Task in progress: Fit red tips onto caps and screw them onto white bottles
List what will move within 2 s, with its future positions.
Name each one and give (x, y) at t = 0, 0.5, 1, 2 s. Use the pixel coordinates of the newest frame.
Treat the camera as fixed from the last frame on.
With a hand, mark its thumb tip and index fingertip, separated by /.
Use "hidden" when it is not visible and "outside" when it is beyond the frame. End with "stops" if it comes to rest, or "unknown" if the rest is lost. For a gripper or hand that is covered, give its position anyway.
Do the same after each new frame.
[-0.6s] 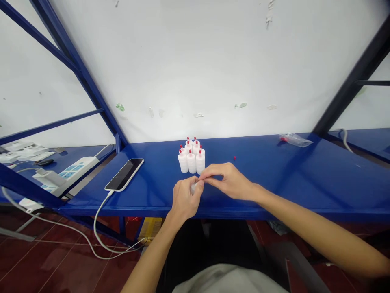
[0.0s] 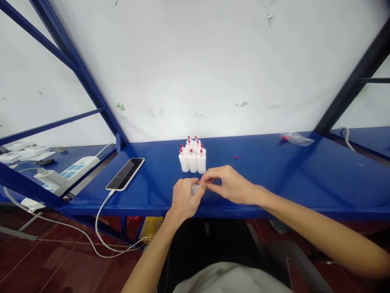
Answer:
white plastic bottle: (195, 188) (190, 187) (195, 177) (185, 192)
left hand: (206, 182)/(198, 196) (199, 181)/(197, 192) (180, 170)/(185, 179) (192, 185)/(196, 183)
right hand: (205, 185)/(200, 188) (195, 187)/(193, 187) (198, 173)/(193, 175) (188, 188)/(183, 182)

